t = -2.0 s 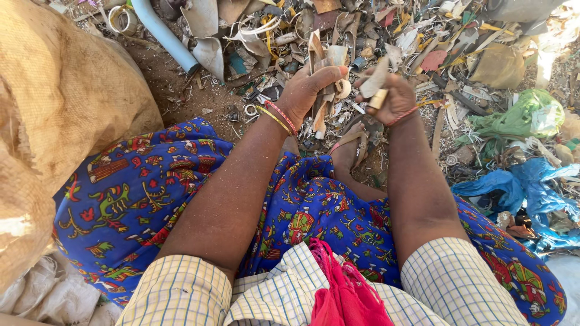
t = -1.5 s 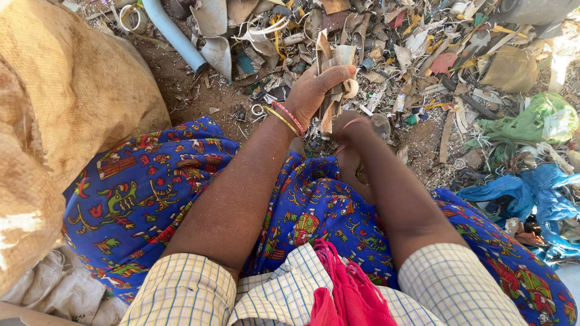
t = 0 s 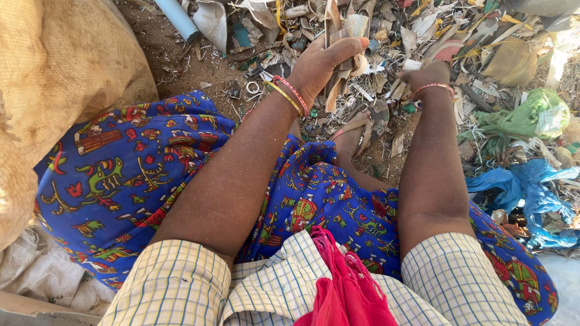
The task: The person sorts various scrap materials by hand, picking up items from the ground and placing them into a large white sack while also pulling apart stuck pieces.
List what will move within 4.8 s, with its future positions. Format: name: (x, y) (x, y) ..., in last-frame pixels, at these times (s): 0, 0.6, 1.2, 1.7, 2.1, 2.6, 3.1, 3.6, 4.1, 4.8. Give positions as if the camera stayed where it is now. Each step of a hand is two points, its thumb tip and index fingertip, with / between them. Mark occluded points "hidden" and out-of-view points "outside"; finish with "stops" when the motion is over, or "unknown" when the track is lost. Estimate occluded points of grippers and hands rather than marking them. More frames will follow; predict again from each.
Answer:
bundle of beige plastic pipe shards: (345, 50) (342, 47) (344, 16) hidden hidden hidden hidden hidden hidden hidden
handful of beige pipe fittings and scraps: (412, 67) (422, 50) (390, 4) hidden hidden hidden hidden hidden hidden hidden
left hand: (358, 47)/(364, 48) (357, 44)/(361, 43) (363, 30)/(359, 26) unknown
right hand: (400, 76)/(419, 76) (413, 52)/(422, 44) (375, 27)/(379, 0) unknown

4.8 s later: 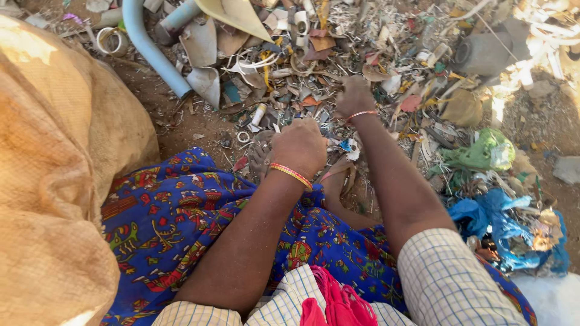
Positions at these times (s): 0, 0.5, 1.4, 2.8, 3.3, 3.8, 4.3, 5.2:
bunch of flat brown plastic shards: hidden hidden (338, 108) (305, 102) (309, 106) (317, 113) (313, 108) (323, 105)
small grey and white pipe fitting: hidden hidden hidden (341, 140) (366, 118) (358, 105) (314, 144) (313, 141)
left hand: (327, 141)/(309, 129) (330, 140)/(312, 128) (349, 127)/(343, 121) (324, 110)/(316, 107) (327, 117)/(320, 111) (314, 98)/(325, 111) (321, 105)/(327, 109) (325, 104)/(324, 104)
right hand: (339, 93)/(343, 78) (332, 122)/(338, 102) (341, 141)/(336, 122) (328, 152)/(330, 142) (369, 118)/(363, 111) (350, 111)/(345, 100) (336, 111)/(323, 74) (331, 160)/(364, 135)

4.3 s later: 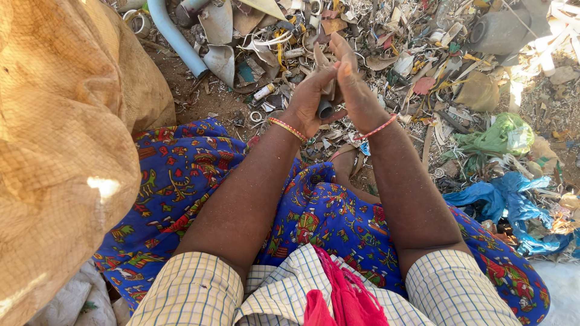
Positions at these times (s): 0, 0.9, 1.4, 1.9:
right hand: (348, 65)/(336, 34) (344, 135)/(378, 111) (378, 95)/(387, 91) (354, 136)/(363, 153)

